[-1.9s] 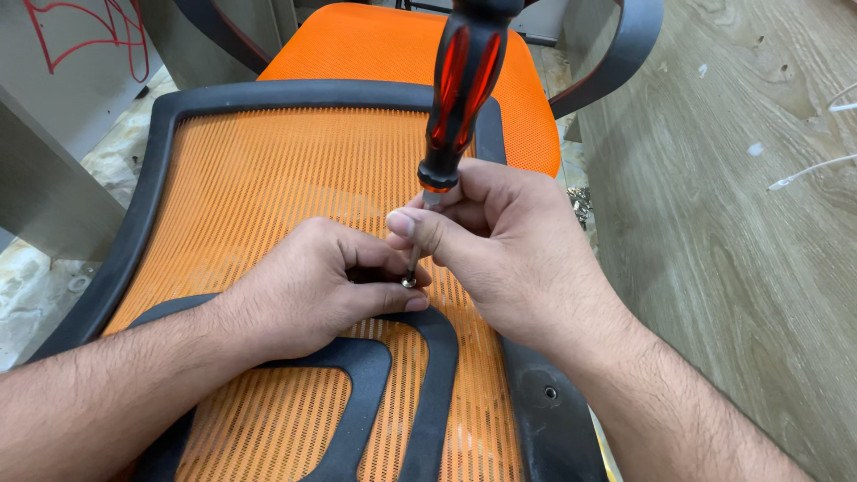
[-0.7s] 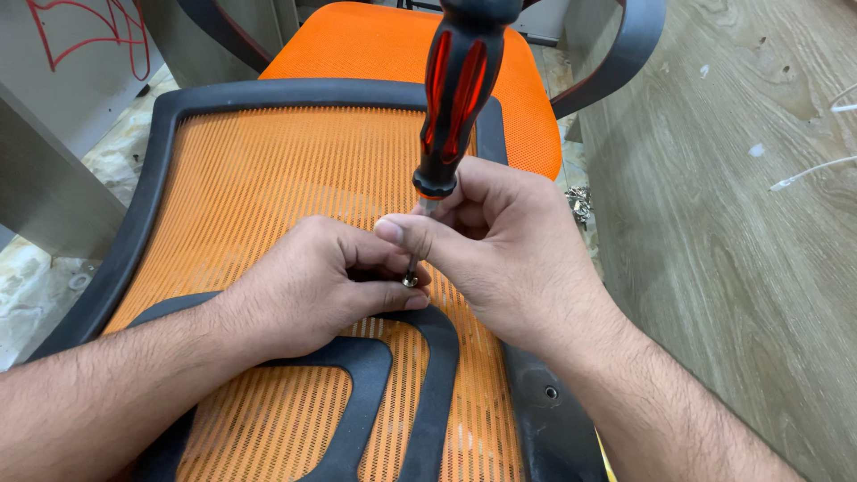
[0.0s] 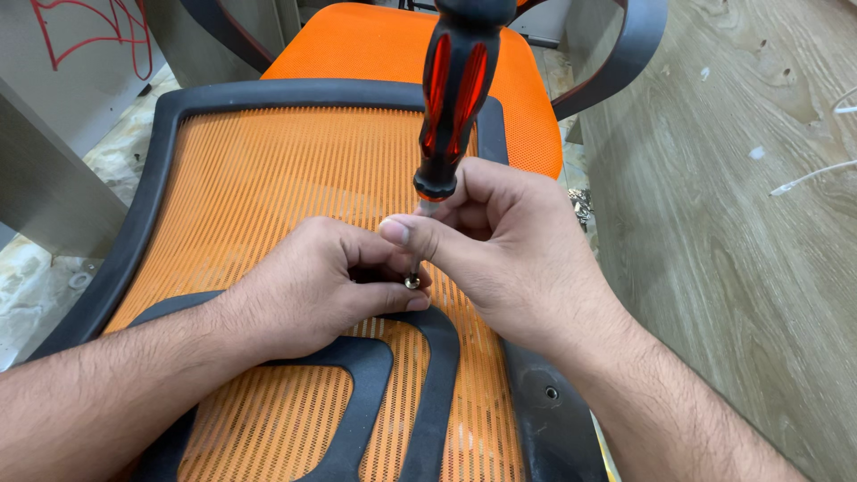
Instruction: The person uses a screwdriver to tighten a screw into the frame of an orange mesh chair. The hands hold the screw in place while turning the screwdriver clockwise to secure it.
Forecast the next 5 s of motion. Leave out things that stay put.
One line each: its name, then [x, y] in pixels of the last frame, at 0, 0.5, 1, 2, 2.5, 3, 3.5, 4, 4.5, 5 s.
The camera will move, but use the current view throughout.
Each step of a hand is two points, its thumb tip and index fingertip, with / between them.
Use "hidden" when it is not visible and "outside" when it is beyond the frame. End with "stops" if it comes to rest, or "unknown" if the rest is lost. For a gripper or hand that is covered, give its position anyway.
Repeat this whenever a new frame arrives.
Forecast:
red and black screwdriver: [446, 134] [445, 126] [463, 135] [451, 134] [461, 132] [452, 135] [475, 134] [455, 135] [467, 136] [471, 138]
right hand: [402, 221]/[423, 231] [408, 216]/[410, 220] [411, 217]/[419, 215] [405, 221]/[428, 231] [411, 221]/[410, 219] [410, 226]/[427, 229] [412, 221]/[411, 223] [411, 221]/[409, 228] [408, 220]/[426, 222] [417, 211]/[422, 217]

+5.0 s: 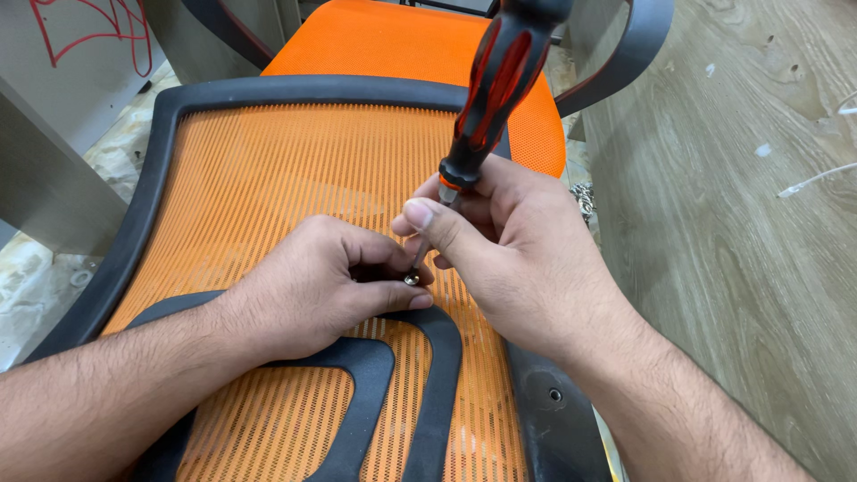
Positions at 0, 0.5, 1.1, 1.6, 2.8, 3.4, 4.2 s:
red and black screwdriver: [475, 134] [457, 124] [468, 125] [453, 125] [460, 128] [480, 113] [382, 163]
orange mesh chair backrest with black frame: [324, 245] [324, 245] [324, 245] [324, 245] [324, 245] [324, 245] [339, 255]
left hand: [426, 298]/[421, 283] [426, 300]/[419, 284] [421, 297]/[420, 286] [421, 300]/[415, 284] [415, 294]/[419, 275] [410, 286]/[420, 264] [304, 245]/[318, 253]
right hand: [421, 209]/[426, 214] [426, 211]/[436, 213] [419, 215]/[425, 213] [424, 216]/[426, 207] [422, 212]/[436, 207] [422, 199]/[436, 197] [303, 256]/[313, 259]

